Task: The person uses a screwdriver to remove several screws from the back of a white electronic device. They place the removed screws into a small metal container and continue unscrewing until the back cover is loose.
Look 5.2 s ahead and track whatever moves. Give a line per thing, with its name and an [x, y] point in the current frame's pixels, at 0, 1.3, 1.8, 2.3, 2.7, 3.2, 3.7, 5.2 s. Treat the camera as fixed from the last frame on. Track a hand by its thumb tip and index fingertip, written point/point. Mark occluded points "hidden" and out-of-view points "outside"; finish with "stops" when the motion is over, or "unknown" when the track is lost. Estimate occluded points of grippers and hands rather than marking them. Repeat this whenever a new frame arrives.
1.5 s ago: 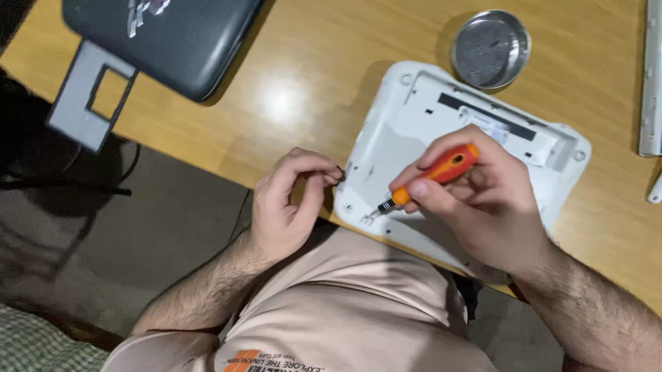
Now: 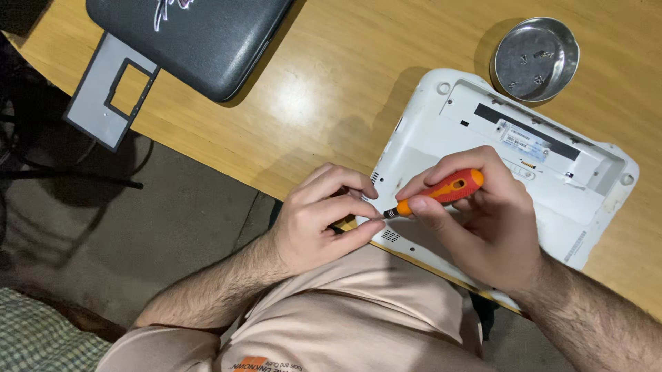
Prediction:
orange and red screwdriver: [437, 193] [416, 225] [429, 207] [435, 215] [433, 226] [423, 240] [433, 223] [426, 221]
left hand: [385, 219]/[376, 215] [378, 238]/[371, 209] [380, 229]/[375, 212] [379, 222]/[375, 220] [380, 220]/[374, 221] [378, 222]/[378, 220] [379, 238]/[375, 205] [378, 238]/[369, 208]
right hand: [416, 203]/[433, 183] [393, 230]/[401, 212] [412, 216]/[425, 195] [413, 223]/[433, 200] [403, 234]/[425, 212] [391, 241]/[380, 226] [404, 236]/[435, 206] [399, 234]/[430, 203]

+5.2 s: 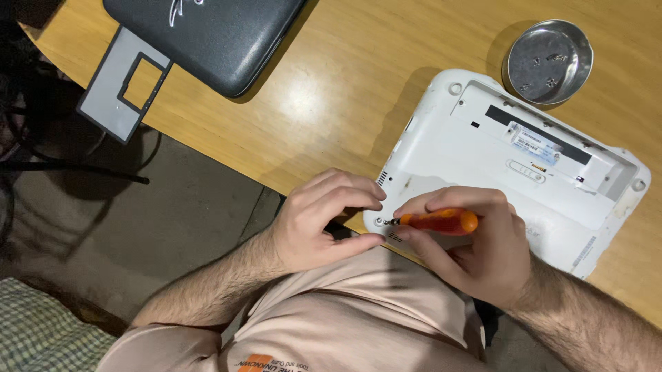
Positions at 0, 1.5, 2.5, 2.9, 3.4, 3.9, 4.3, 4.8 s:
orange and red screwdriver: [434, 221] [415, 224] [410, 223] [407, 228] [402, 226] [402, 228] [401, 233] [402, 237]
small metal screw: [380, 221] [376, 221] [376, 221] [376, 221] [379, 225] [382, 229] [384, 232] [388, 237]
left hand: [386, 237]/[377, 207] [385, 232]/[376, 211] [385, 231]/[376, 210] [386, 231]/[377, 209] [386, 231]/[391, 212] [379, 225]/[389, 202] [389, 231]/[393, 219] [383, 273]/[403, 218]
right hand: [407, 233]/[440, 203] [384, 235]/[414, 208] [381, 233]/[409, 205] [378, 238]/[401, 212] [376, 236]/[400, 215] [396, 242]/[413, 224] [399, 250]/[406, 235] [384, 254]/[419, 244]

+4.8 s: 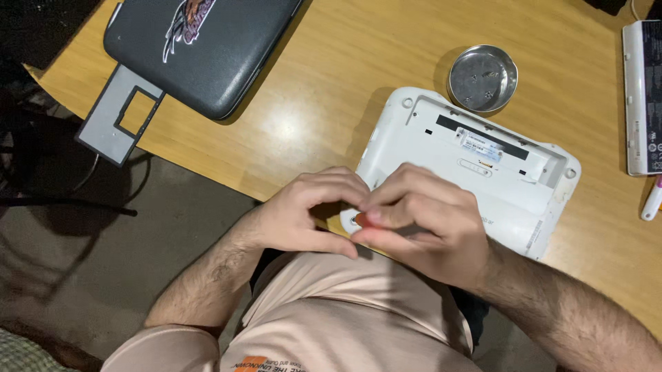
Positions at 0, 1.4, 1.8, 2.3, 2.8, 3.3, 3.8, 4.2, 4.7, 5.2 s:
left hand: [357, 261]/[370, 211] [364, 230]/[370, 215] [365, 233]/[368, 218] [360, 226]/[363, 215] [354, 215]/[364, 214] [355, 220]/[367, 215] [357, 223]/[363, 216] [357, 223]/[359, 221] [354, 217]/[367, 216] [357, 225]/[359, 216]
right hand: [351, 236]/[379, 225] [347, 248]/[353, 222] [345, 250]/[371, 221] [358, 231]/[356, 218] [364, 234]/[359, 225] [362, 236]/[360, 223] [365, 225]/[356, 219] [366, 230]/[359, 222] stops

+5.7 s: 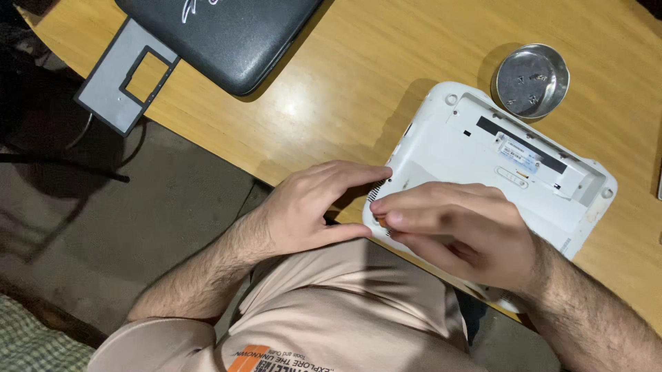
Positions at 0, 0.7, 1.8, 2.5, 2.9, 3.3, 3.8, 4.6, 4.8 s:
orange and red screwdriver: [384, 220] [380, 218] [393, 225] [394, 226] [394, 225] [400, 222] [394, 228] stops
right hand: [396, 234]/[387, 220] [414, 227]/[384, 226] [402, 233]/[413, 241] [400, 235]/[406, 240] [396, 238]/[409, 239] [401, 235]/[407, 218] [392, 246]/[401, 232] [398, 246]/[412, 244] [395, 239]/[412, 242]

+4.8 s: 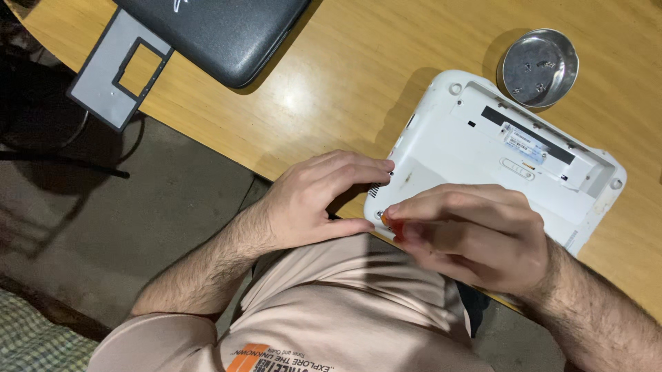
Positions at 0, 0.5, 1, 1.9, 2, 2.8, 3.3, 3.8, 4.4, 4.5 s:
orange and red screwdriver: [397, 225] [508, 171] [496, 183] [648, 115] outside [613, 65] [607, 66] [617, 63] [614, 130] [609, 130]
small metal screw: hidden hidden hidden hidden hidden [561, 49] [552, 50] [550, 51] [510, 132] [514, 131]
left hand: [377, 229]/[386, 179] [380, 224]/[381, 190] [458, 173]/[453, 160] [497, 79]/[508, 74] [493, 82]/[502, 78] [500, 96]/[514, 82] [503, 93]/[515, 83] [502, 93]/[513, 84] [518, 135]/[511, 124] [519, 140]/[508, 130]
right hand: [399, 235]/[417, 238] [518, 163]/[511, 133] [495, 196]/[457, 194] outside/[620, 82] outside [601, 66]/[598, 53] [589, 71]/[593, 55] [606, 67]/[603, 53] [606, 127]/[604, 117] [605, 126]/[601, 116]

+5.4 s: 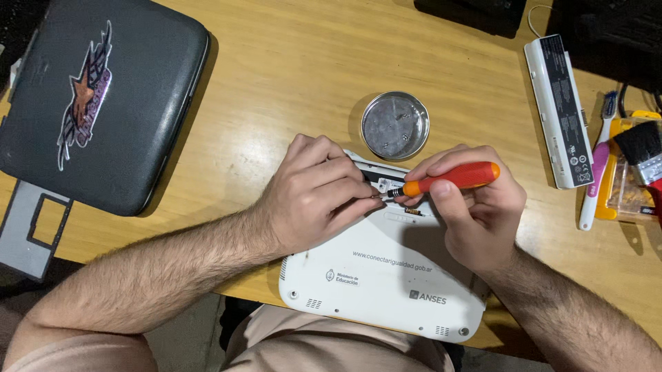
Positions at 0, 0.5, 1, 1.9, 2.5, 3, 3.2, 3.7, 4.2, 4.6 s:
orange and red screwdriver: [445, 181] [445, 185] [443, 191] [440, 189] [449, 184] [412, 276] [401, 286] [366, 297] [364, 307] [358, 309]
small metal screw: [374, 196] [376, 197] [375, 196] [375, 196] [384, 204] [361, 315] [353, 319] [330, 320] stops
left hand: [385, 200]/[372, 196] [386, 200]/[373, 195] [385, 198]/[360, 194] [383, 197]/[361, 196] [359, 251]/[360, 157] [342, 330]/[319, 309] [347, 315]/[319, 302] [338, 318]/[315, 309] stops
right hand: [438, 181]/[436, 171] [438, 181]/[436, 171] [418, 195]/[438, 181] [413, 195]/[435, 178] [434, 191]/[444, 174] [400, 292]/[404, 268] [390, 302]/[387, 280] [351, 312]/[354, 293] [345, 316]/[354, 298] [337, 322]/[346, 302]

